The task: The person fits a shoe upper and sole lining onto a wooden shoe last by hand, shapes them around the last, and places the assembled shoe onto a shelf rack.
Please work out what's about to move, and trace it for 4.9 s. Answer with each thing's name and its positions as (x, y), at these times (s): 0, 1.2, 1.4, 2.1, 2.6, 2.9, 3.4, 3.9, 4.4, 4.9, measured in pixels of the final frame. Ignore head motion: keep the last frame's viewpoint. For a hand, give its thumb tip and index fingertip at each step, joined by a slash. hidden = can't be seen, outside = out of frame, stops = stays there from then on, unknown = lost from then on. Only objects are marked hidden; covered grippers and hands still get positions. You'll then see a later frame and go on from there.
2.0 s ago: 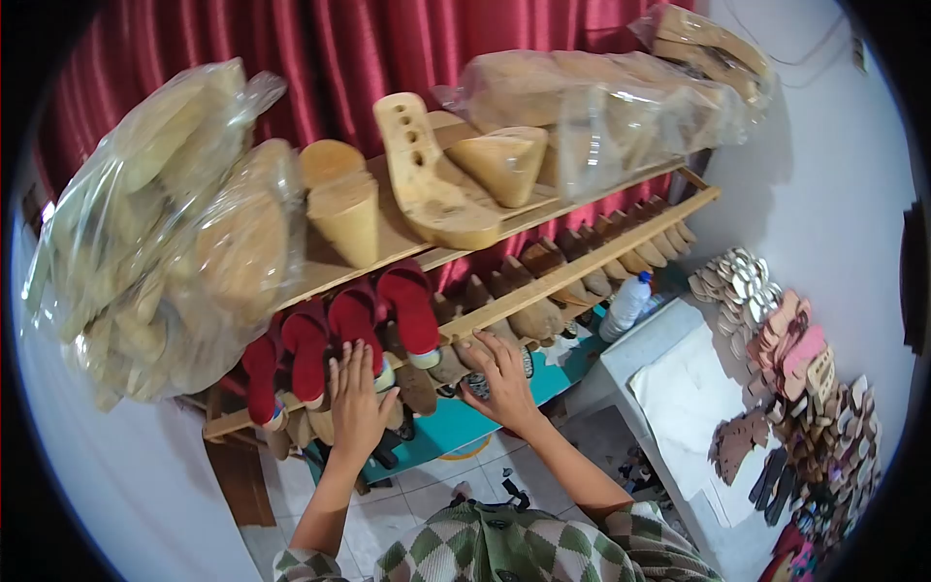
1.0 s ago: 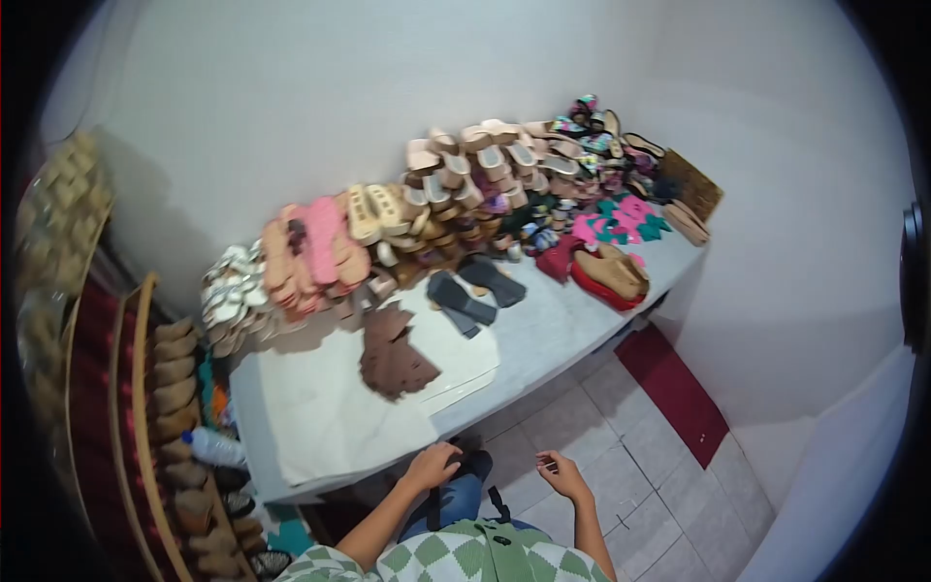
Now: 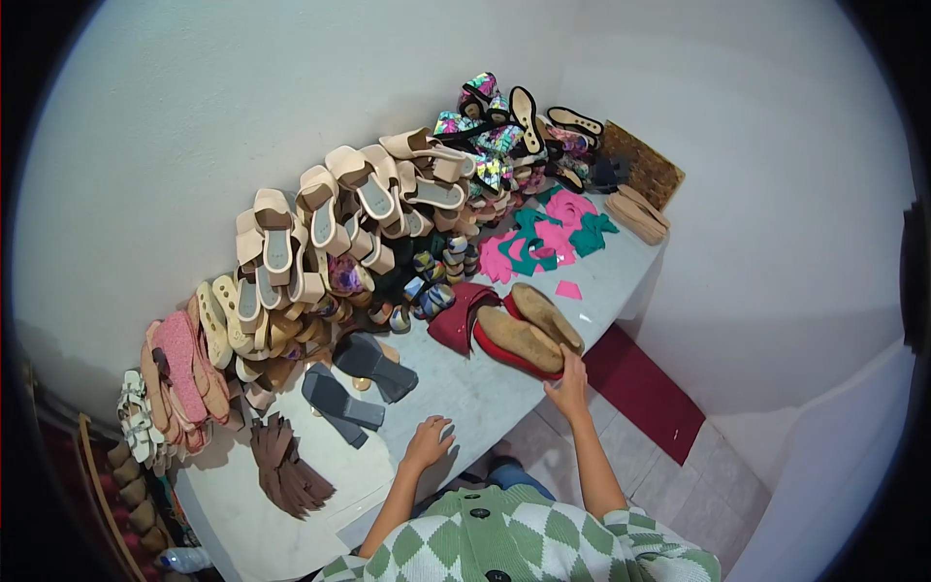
left hand: (453, 440)/(449, 422) (527, 380)/(514, 355) (523, 381)/(514, 358) (512, 357)/(511, 358) (515, 357)/(512, 356) (516, 356)/(513, 356) (515, 355)/(513, 356) (496, 351)/(510, 355) (505, 341)/(499, 345) (500, 355)/(492, 341)
right hand: (547, 384)/(566, 347) (547, 363)/(556, 330) (548, 363)/(556, 331) (548, 371)/(558, 336) (550, 371)/(560, 337) (549, 373)/(561, 340) (551, 375)/(562, 343) (550, 374)/(560, 343) (556, 353)/(561, 341) (508, 330)/(485, 308)

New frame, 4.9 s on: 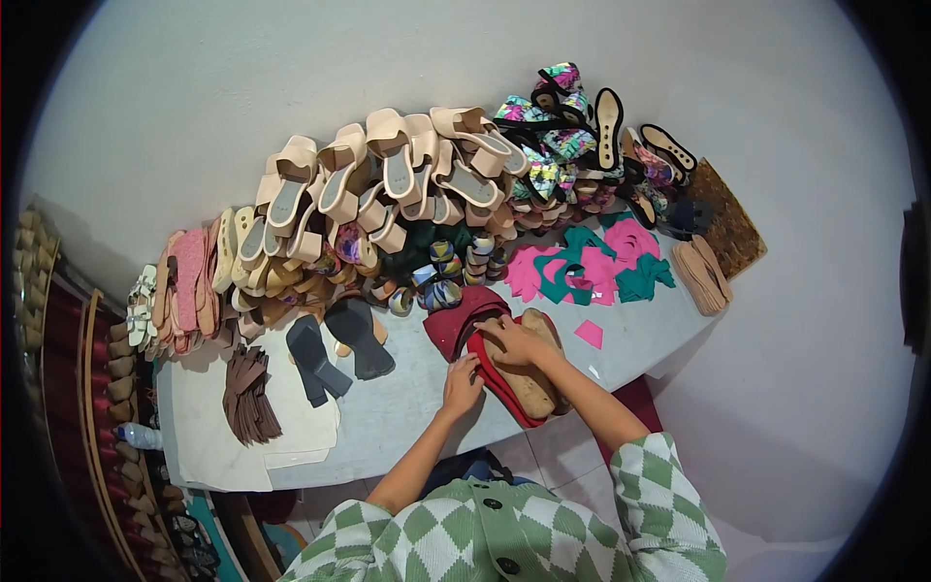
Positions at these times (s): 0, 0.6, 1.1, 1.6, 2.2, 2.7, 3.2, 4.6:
wooden shoe last: (521, 378) (515, 378) (509, 384) (509, 382) (517, 373) (533, 388) (558, 403) (389, 450)
red sole lining: (502, 383) (493, 381) (487, 385) (489, 384) (495, 371) (513, 362) (540, 379) (368, 433)
left hand: (479, 379)/(478, 361) (466, 383)/(469, 358) (466, 379)/(467, 358) (465, 378)/(470, 360) (464, 375)/(473, 352) (478, 384)/(482, 355) (499, 403)/(502, 375) (396, 469)/(387, 446)
right hand: (494, 358)/(480, 326) (478, 353)/(473, 331) (474, 357)/(471, 331) (475, 339)/(481, 331) (494, 311)/(499, 314) (523, 328)/(526, 328) (565, 347)/(569, 346) (400, 447)/(404, 434)

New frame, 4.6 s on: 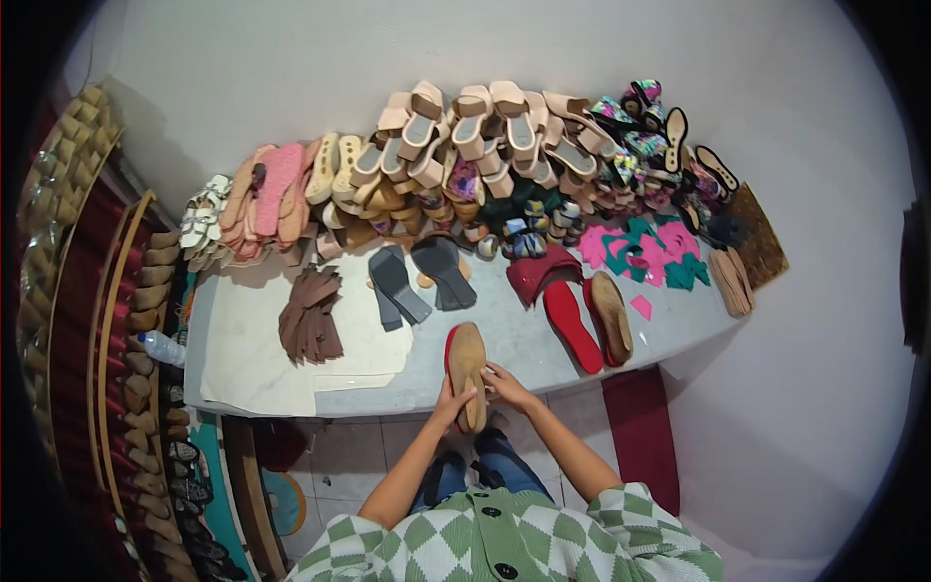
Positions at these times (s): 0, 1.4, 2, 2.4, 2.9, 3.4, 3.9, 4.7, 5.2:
wooden shoe last: (467, 374) (483, 356) (492, 348) stops
red sole lining: (449, 355) (506, 314) (487, 315) (487, 313) (486, 306) (487, 306) (513, 295) (506, 279) (506, 279)
left hand: (476, 391)/(464, 372) (502, 377)/(489, 361) (503, 365)/(488, 349) (501, 367)/(484, 339) (501, 368)/(478, 340) (502, 366)/(484, 344) (494, 322)/(481, 312) (522, 281)/(517, 294) (518, 261)/(520, 269)
right hand: (482, 370)/(480, 363) (503, 350)/(497, 349) (507, 343)/(500, 344) (495, 347)/(497, 345) (495, 348)/(495, 348) (500, 345)/(496, 346) (542, 298)/(540, 292) (565, 262)/(569, 264) (579, 255)/(580, 263)

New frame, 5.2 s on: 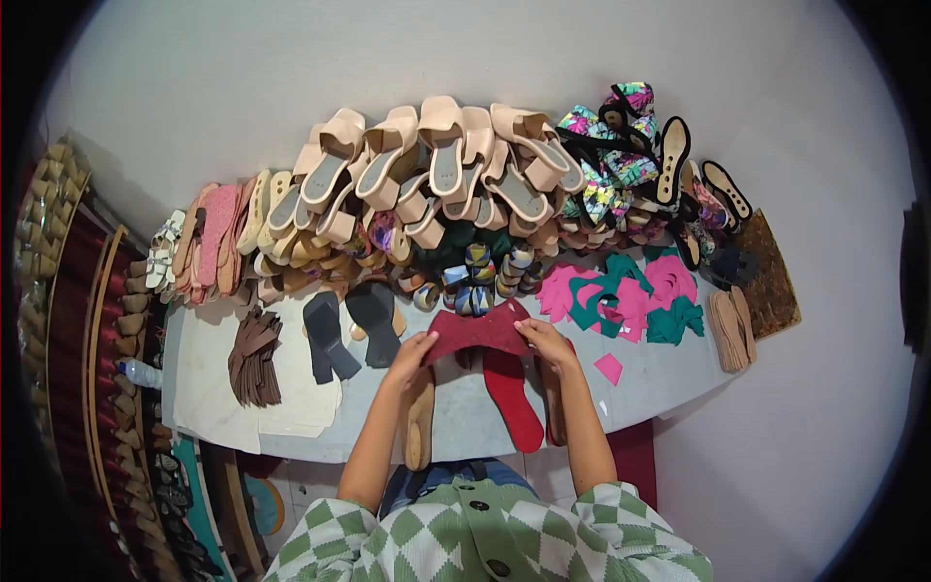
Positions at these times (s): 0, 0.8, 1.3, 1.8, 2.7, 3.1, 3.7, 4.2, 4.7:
maroon shoe upper: (477, 332) (418, 390) (421, 388) (417, 388) (413, 390) (415, 388) (414, 389) (409, 390) (404, 392)
left hand: (436, 333)/(443, 338) (383, 387)/(389, 391) (391, 393)/(385, 395) (393, 396)/(385, 396) (389, 389)/(398, 356) (392, 390)/(417, 354) (397, 387)/(427, 358) (392, 387)/(420, 362) (398, 385)/(420, 361)
right hand: (516, 325)/(517, 335) (453, 387)/(463, 392) (449, 391)/(461, 394) (442, 393)/(457, 395) (440, 395)/(453, 395) (440, 395)/(454, 397) (436, 395)/(447, 396) (435, 390)/(439, 380) (418, 378)/(419, 382)

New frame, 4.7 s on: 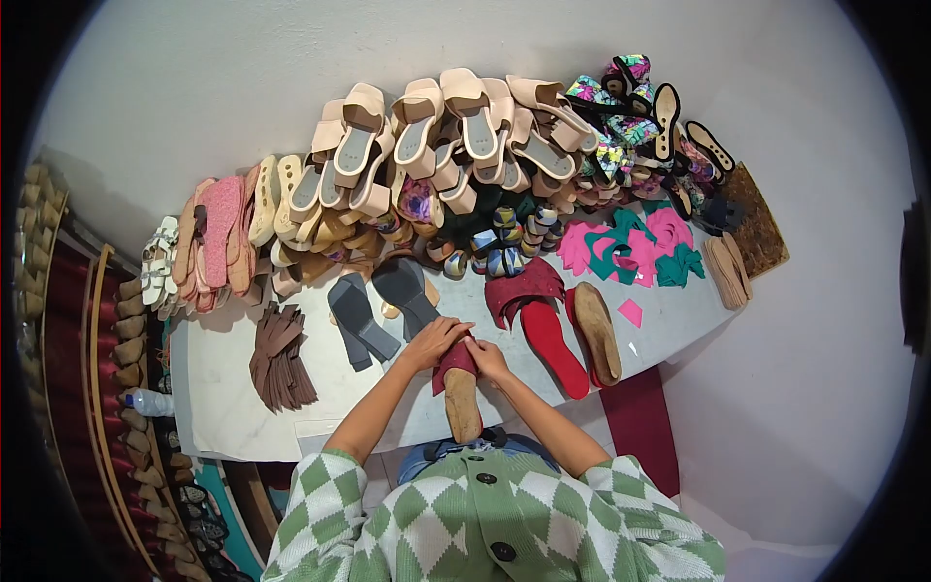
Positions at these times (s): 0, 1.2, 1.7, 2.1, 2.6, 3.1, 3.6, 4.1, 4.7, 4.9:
left hand: (447, 354)/(472, 324) (450, 342)/(456, 329) (453, 349)/(450, 345) (452, 339)/(448, 337) (458, 336)/(453, 339) (446, 342)/(450, 340) (448, 353)/(441, 340) (451, 366)/(442, 363) stops
right hand: (465, 343)/(464, 348) (478, 349)/(478, 338) (479, 348)/(480, 337) (487, 344)/(478, 339) (476, 346)/(476, 339) (488, 342)/(486, 337) (469, 371)/(490, 341) (465, 395)/(484, 347) stops

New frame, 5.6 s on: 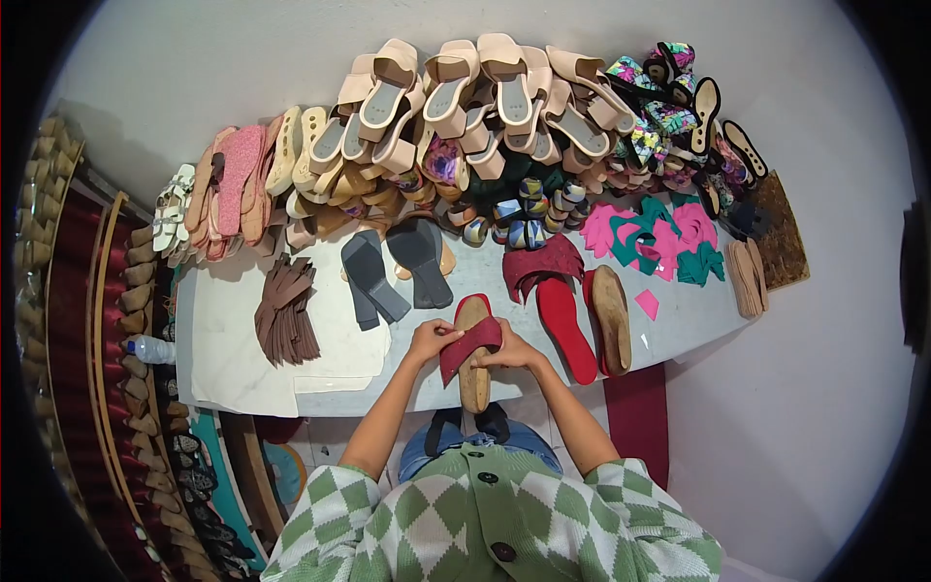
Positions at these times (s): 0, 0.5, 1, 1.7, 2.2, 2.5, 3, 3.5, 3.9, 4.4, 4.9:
left hand: (462, 334)/(453, 332) (451, 324)/(446, 314) (453, 326)/(444, 316) (448, 325)/(440, 315) (456, 323)/(451, 315) (452, 323)/(445, 314) (452, 323)/(443, 315) (451, 323)/(446, 313) (452, 322)/(451, 315) (443, 324)/(445, 319) (438, 327)/(440, 322)
right hand: (476, 363)/(491, 320) (500, 325)/(505, 312) (498, 325)/(506, 313) (495, 325)/(505, 314) (496, 325)/(504, 315) (497, 325)/(505, 314) (497, 322)/(504, 312) (497, 321)/(501, 312) (498, 320)/(500, 309) (484, 320)/(483, 306) (483, 323)/(479, 318)

